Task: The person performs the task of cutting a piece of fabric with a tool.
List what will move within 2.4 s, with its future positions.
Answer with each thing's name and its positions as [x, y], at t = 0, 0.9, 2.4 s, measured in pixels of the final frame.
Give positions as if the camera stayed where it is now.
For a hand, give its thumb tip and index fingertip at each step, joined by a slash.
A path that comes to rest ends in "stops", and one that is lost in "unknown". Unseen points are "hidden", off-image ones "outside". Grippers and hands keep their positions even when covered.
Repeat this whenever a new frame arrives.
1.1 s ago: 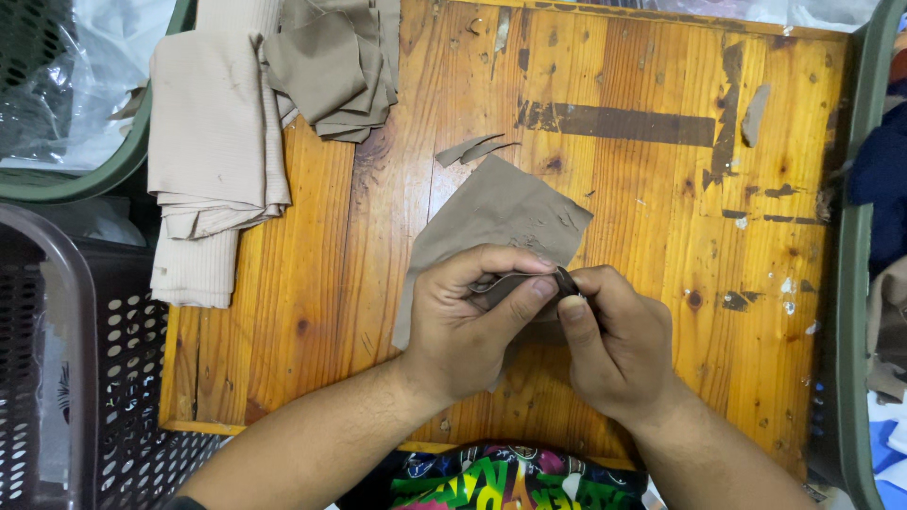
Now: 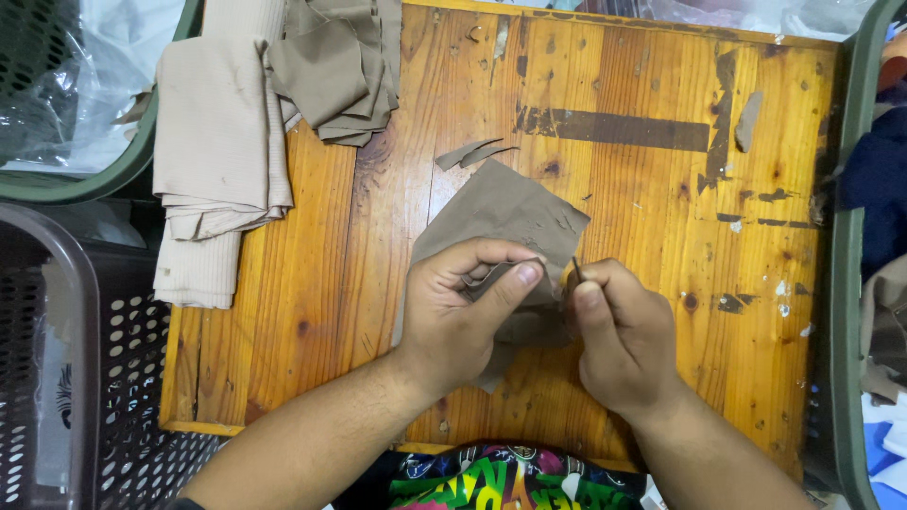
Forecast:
small brown fabric piece: [517, 292] [499, 276] [499, 278]
black thread snips: [580, 280] [573, 275] [563, 287]
left hand: [531, 262]/[534, 248] [508, 235]/[508, 222] [538, 270]/[520, 221]
right hand: [598, 281]/[568, 308] [593, 274]/[549, 287] [569, 296]/[557, 296]

